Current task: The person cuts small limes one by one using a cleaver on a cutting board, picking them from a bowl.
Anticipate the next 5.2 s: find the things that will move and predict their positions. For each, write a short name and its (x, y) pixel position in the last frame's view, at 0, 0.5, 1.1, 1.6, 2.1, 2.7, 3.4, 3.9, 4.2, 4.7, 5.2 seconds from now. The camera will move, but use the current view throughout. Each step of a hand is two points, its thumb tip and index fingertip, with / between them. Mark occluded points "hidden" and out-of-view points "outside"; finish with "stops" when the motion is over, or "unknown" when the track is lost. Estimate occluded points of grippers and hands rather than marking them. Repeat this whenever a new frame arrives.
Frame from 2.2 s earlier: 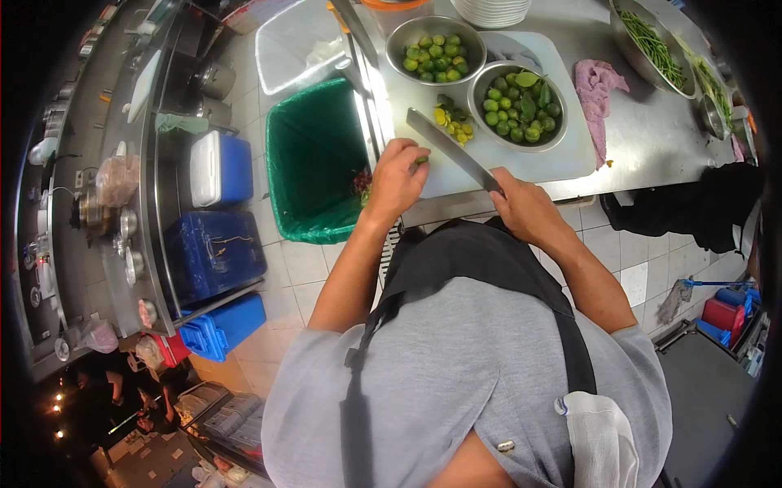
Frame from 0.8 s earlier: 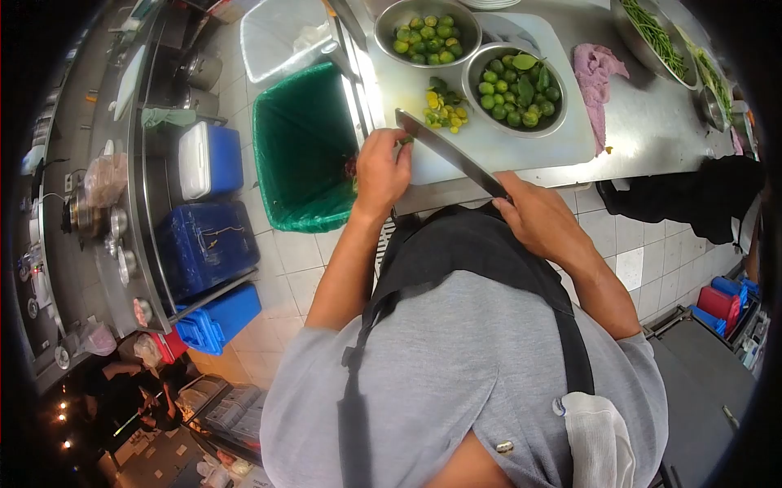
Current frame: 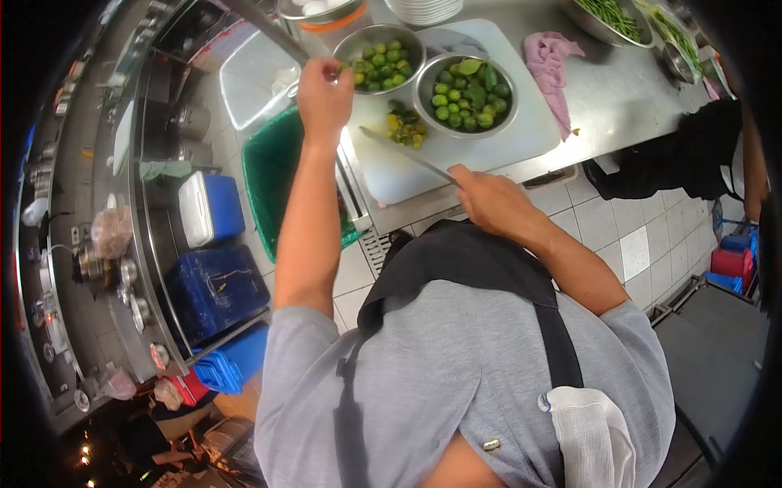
steel cleaver: (419, 161) (423, 164) (412, 173) (417, 153) (416, 161) (405, 151) (430, 164) (414, 157) (412, 150) (413, 168) (399, 154)
left hand: (348, 70)/(337, 66) (450, 101)/(450, 93) (454, 88)/(452, 77) (377, 166)/(371, 160) (376, 161)/(368, 152) (370, 160)/(362, 152) (492, 123)/(497, 112) (395, 142)/(397, 122) (381, 173)/(372, 162) (377, 170)/(370, 159) (373, 177)/(366, 165)
right hand: (461, 193)/(462, 181) (468, 197)/(463, 186) (458, 202)/(451, 185) (456, 183)/(455, 167) (459, 192)/(458, 176) (445, 179)/(446, 165) (462, 190)/(453, 172) (454, 186)/(452, 174) (452, 184)/(453, 168) (459, 200)/(459, 184) (441, 182)/(443, 168)

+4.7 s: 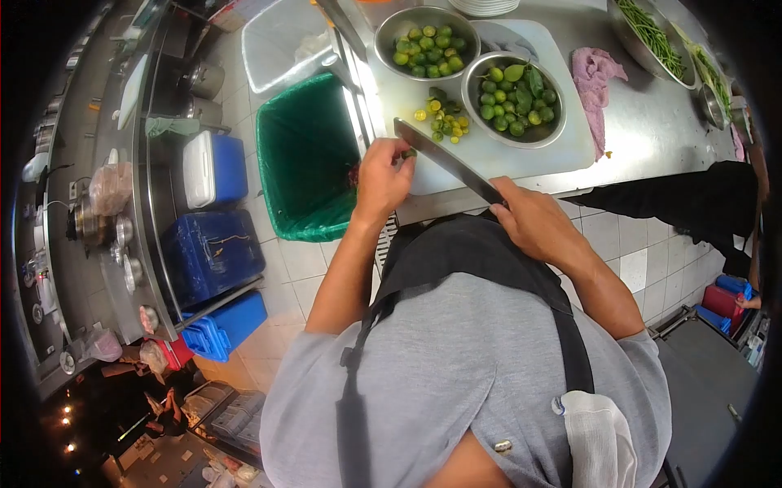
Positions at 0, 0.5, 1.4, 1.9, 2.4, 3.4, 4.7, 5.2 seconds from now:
steel cleaver: (455, 166) (440, 148) (464, 162) (448, 175) (454, 144) (437, 148) (458, 153) (456, 148)
small green lime: hidden hidden hidden (448, 121) (413, 146) (413, 149) hidden hidden
left hand: (410, 158)/(404, 146) (405, 165)/(400, 152) (518, 130)/(527, 118) (427, 129)/(436, 100) (410, 155)/(409, 133) (416, 155)/(412, 146) (515, 113)/(511, 101) (418, 160)/(415, 153)
right hand: (496, 208)/(499, 191) (479, 185)/(482, 170) (497, 199)/(493, 184) (486, 204)/(482, 186) (489, 180)/(491, 164) (477, 186)/(477, 170) (498, 195)/(491, 176) (492, 191)/(496, 176)

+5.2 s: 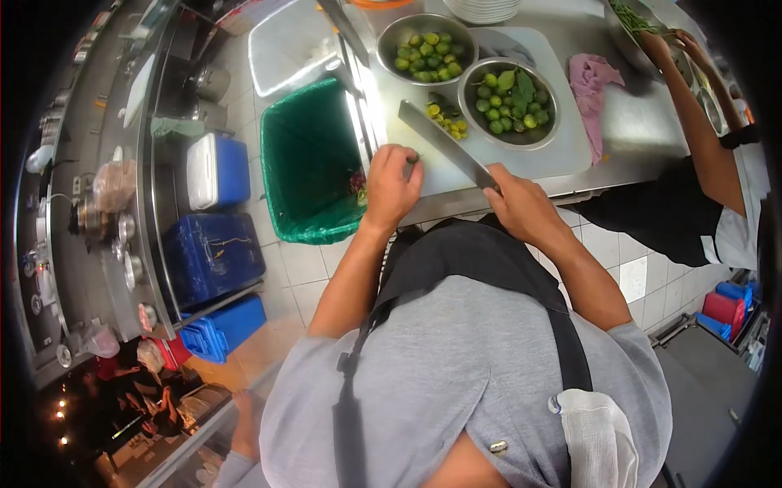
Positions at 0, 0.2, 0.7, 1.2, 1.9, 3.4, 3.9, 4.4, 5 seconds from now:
small green lime: (413, 159) (412, 155) (411, 154) (386, 78) hidden hidden hidden hidden hidden
small green lime: hidden hidden hidden hidden hidden (411, 153) (412, 153) (384, 91) hidden
left hand: (416, 162)/(413, 155) (412, 162)/(410, 152) (415, 161)/(410, 150) (390, 84)/(378, 79) (488, 104)/(494, 98) (414, 159)/(411, 148) (414, 157)/(410, 147) (387, 98)/(377, 89) (494, 93)/(494, 88)

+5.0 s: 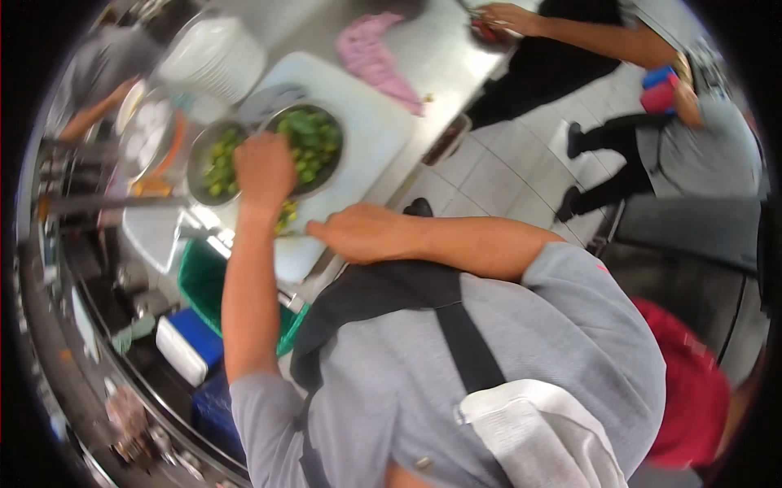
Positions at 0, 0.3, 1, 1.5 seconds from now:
left hand: (282, 153)/(280, 149) (285, 148)/(284, 136) (270, 258)/(259, 258) (268, 260)/(259, 256)

